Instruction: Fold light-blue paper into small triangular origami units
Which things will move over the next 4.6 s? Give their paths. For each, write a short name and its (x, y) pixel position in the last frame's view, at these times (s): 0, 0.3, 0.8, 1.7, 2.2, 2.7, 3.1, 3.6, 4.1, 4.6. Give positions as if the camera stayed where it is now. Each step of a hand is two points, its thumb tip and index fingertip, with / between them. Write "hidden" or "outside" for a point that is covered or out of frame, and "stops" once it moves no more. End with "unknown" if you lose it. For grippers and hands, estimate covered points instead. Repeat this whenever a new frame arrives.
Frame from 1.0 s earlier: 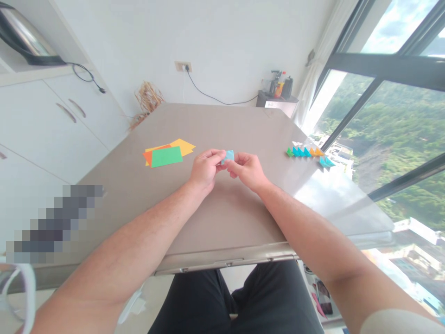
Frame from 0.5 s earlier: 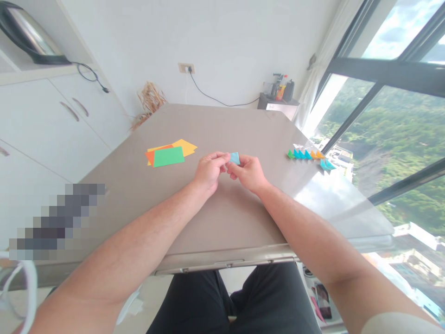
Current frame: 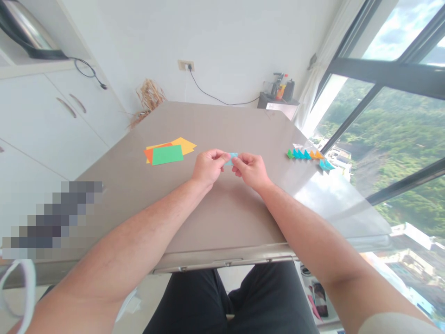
right hand: (231, 158)/(236, 170) (234, 158)/(234, 157) (234, 160)/(240, 158) (236, 161)/(238, 159) (235, 161)/(239, 158) (240, 161)/(240, 158) (239, 164)/(237, 162) (234, 157)/(237, 160) (231, 160)/(237, 163) (231, 161)/(237, 165)

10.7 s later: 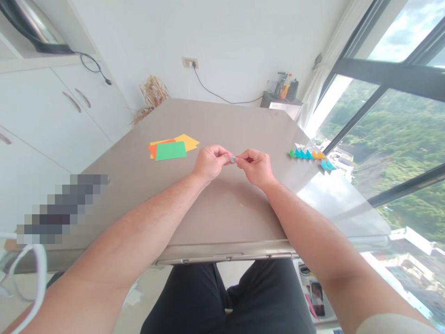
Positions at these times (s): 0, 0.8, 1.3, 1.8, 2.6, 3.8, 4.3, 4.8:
left hand: (235, 155)/(231, 157) (234, 157)/(232, 150) (237, 165)/(237, 157) (238, 163)/(236, 157) (235, 158)/(232, 154) (233, 156)/(234, 152) (237, 157)/(237, 153) (233, 154)/(232, 151)

